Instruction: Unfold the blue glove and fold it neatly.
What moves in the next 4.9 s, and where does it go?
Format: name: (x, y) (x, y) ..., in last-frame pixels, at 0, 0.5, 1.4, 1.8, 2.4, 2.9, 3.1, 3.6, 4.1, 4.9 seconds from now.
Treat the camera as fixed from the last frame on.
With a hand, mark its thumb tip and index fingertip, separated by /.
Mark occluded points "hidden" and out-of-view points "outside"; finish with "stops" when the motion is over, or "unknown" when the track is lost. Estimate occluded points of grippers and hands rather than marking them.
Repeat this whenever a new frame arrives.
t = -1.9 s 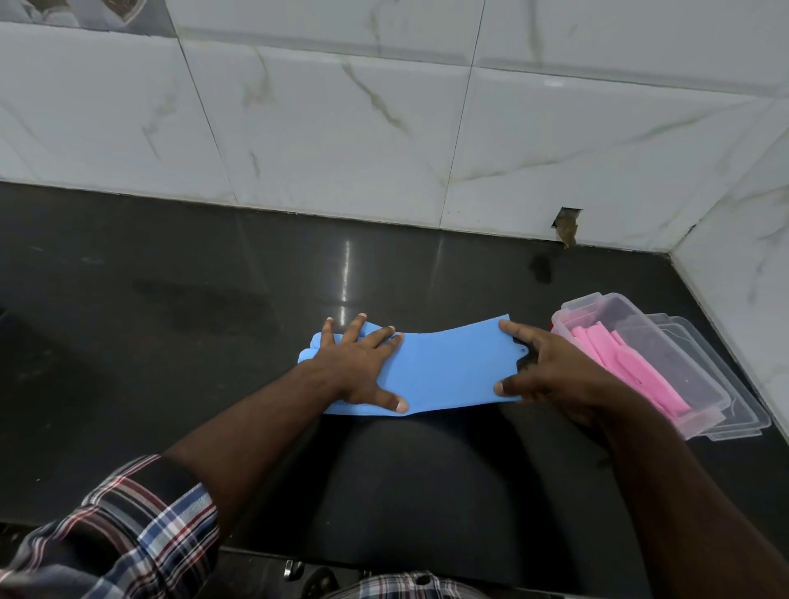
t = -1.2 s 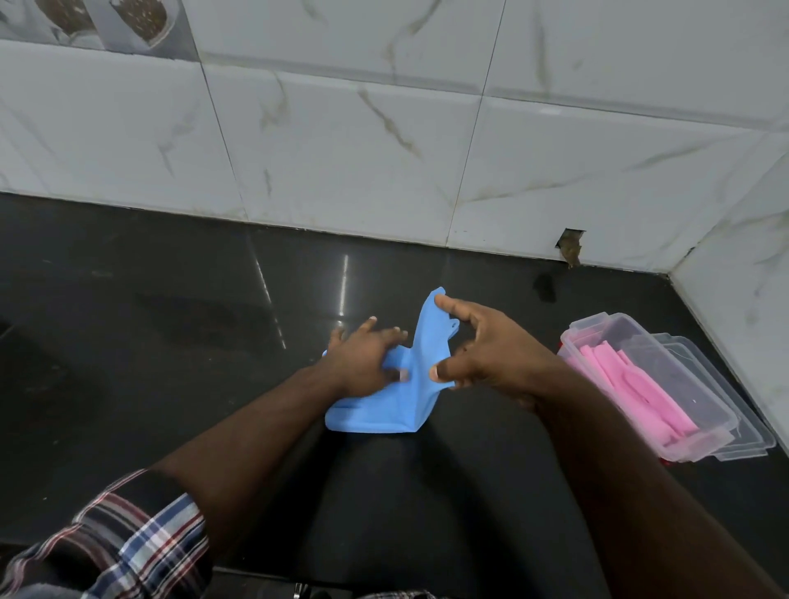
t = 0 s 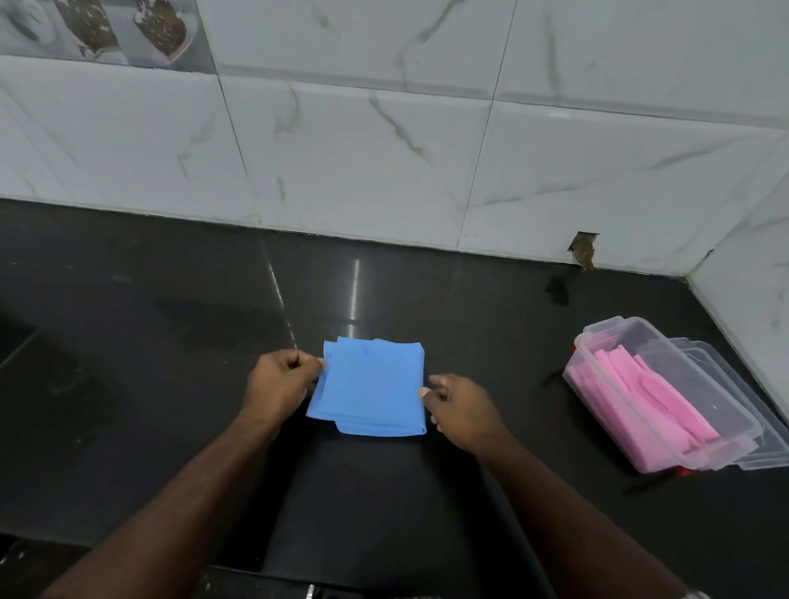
blue rubber glove: (372, 387) (378, 383) (432, 395) (442, 389) (440, 390) (443, 389) (440, 389) (444, 388) (448, 388) (446, 381)
left hand: (320, 366)/(321, 380) (332, 359)/(333, 371) (338, 406)/(346, 363) (344, 382)/(354, 360) (334, 365)/(340, 369) (385, 334)/(380, 344) (379, 331)/(377, 343) (427, 347)/(422, 331) (456, 418)/(438, 347) (453, 417)/(437, 346)
right hand: (423, 391)/(430, 385) (426, 372)/(431, 377) (519, 392)/(519, 386) (535, 385)/(538, 380) (535, 383)/(542, 377) (535, 383)/(544, 378) (534, 383)/(542, 381) (531, 391)/(541, 380) (524, 416)/(533, 379) (511, 390)/(511, 324)

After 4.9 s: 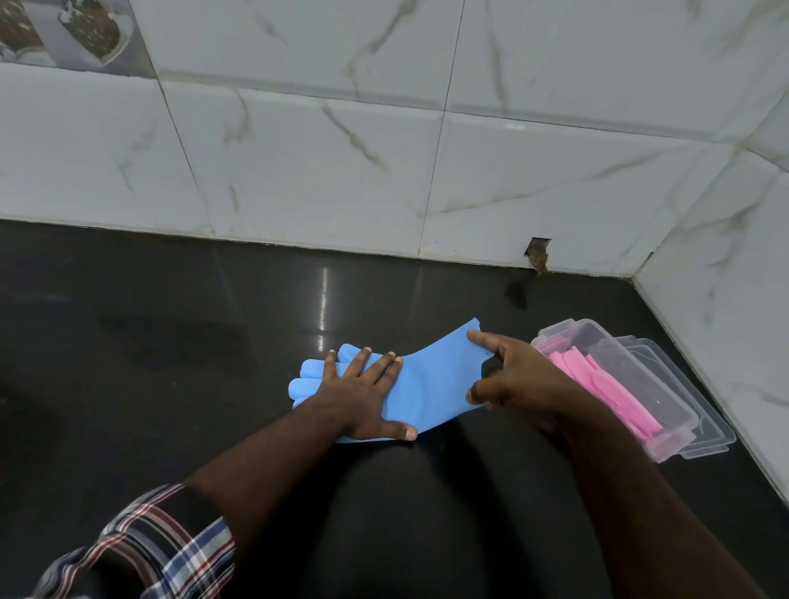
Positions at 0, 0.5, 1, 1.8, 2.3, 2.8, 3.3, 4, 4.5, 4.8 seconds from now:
blue rubber glove: (407, 392) (410, 390) (404, 416) (353, 394) (344, 393) (357, 393) stops
clear plastic storage box: (616, 387) (616, 387) (616, 387) (616, 387) (616, 387) (616, 387) (616, 387) (614, 388) (517, 391) (510, 396)
left hand: (415, 428)/(398, 355) (414, 420)/(397, 355) (467, 359)/(452, 362) (307, 377)/(301, 401) (291, 383)/(285, 405) (339, 384)/(338, 355) (353, 396)/(345, 355) stops
right hand: (468, 399)/(468, 332) (467, 399)/(466, 329) (459, 402)/(443, 349) (394, 392)/(389, 388) (380, 385)/(393, 394) (377, 387)/(393, 387) (384, 389)/(392, 390) (552, 385)/(559, 354) (447, 358)/(454, 337) (379, 388)/(407, 361)

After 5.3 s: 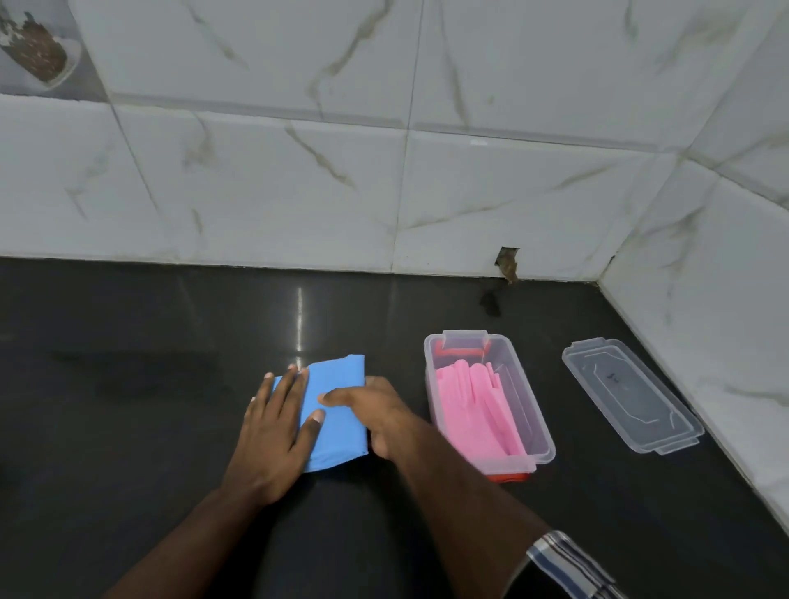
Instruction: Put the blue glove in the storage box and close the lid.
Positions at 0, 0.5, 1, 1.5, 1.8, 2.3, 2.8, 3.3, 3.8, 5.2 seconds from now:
blue rubber glove: (330, 416) (384, 326) (460, 343) (496, 389) (492, 391) (479, 402) (495, 402) (488, 402) (487, 399) (443, 384)
clear plastic storage box: (487, 404) (487, 404) (487, 404) (487, 404) (487, 404) (487, 404) (487, 404) (487, 404) (490, 404) (443, 391)
left hand: (313, 413)/(302, 369) (359, 333)/(345, 305) (423, 326)/(434, 316) (451, 366)/(465, 353) (458, 364)/(462, 366) (450, 404)/(437, 390) (481, 387)/(465, 347) (461, 439)/(462, 383) (462, 398)/(463, 384) (437, 408)/(420, 360)
right hand: (316, 403)/(325, 394) (384, 332)/(384, 302) (457, 416)/(438, 361) (517, 368)/(516, 343) (513, 369)/(507, 336) (503, 399)/(501, 377) (504, 411)/(492, 354) (502, 440)/(496, 387) (484, 411)/(474, 387) (450, 400)/(443, 373)

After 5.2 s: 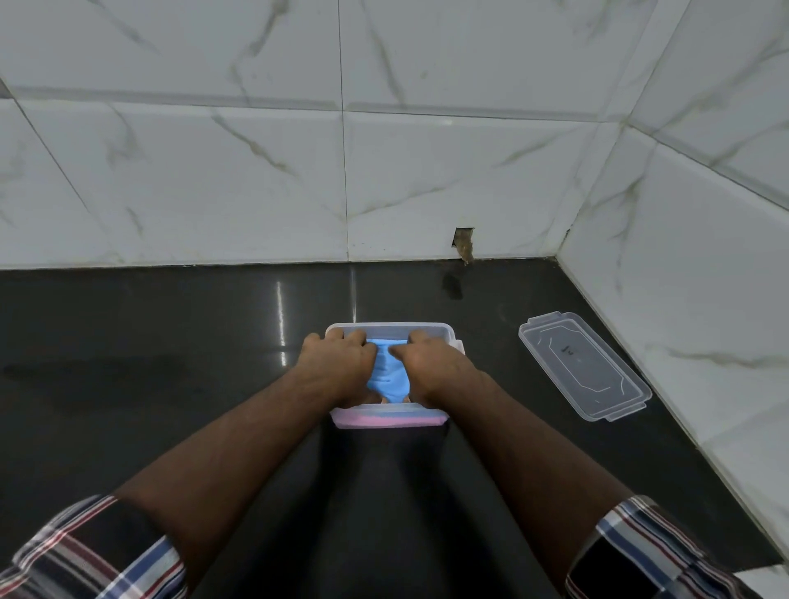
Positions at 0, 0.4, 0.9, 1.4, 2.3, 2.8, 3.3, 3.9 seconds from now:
clear plastic lid: (584, 366) (584, 366) (584, 366) (555, 380) (459, 305) (391, 350) (386, 360) (387, 359)
left hand: (386, 395)/(371, 348) (391, 357)/(378, 336) (488, 339)/(492, 314) (523, 375)/(513, 352) (432, 293)/(431, 292) (340, 340)/(343, 324) (322, 355)/(329, 335) (361, 345)/(337, 310)
right hand: (399, 385)/(394, 358) (406, 372)/(398, 361) (510, 351)/(504, 350) (541, 381)/(536, 364) (479, 340)/(476, 320) (464, 350)/(459, 343) (456, 353)/(453, 331) (419, 337)/(428, 306)

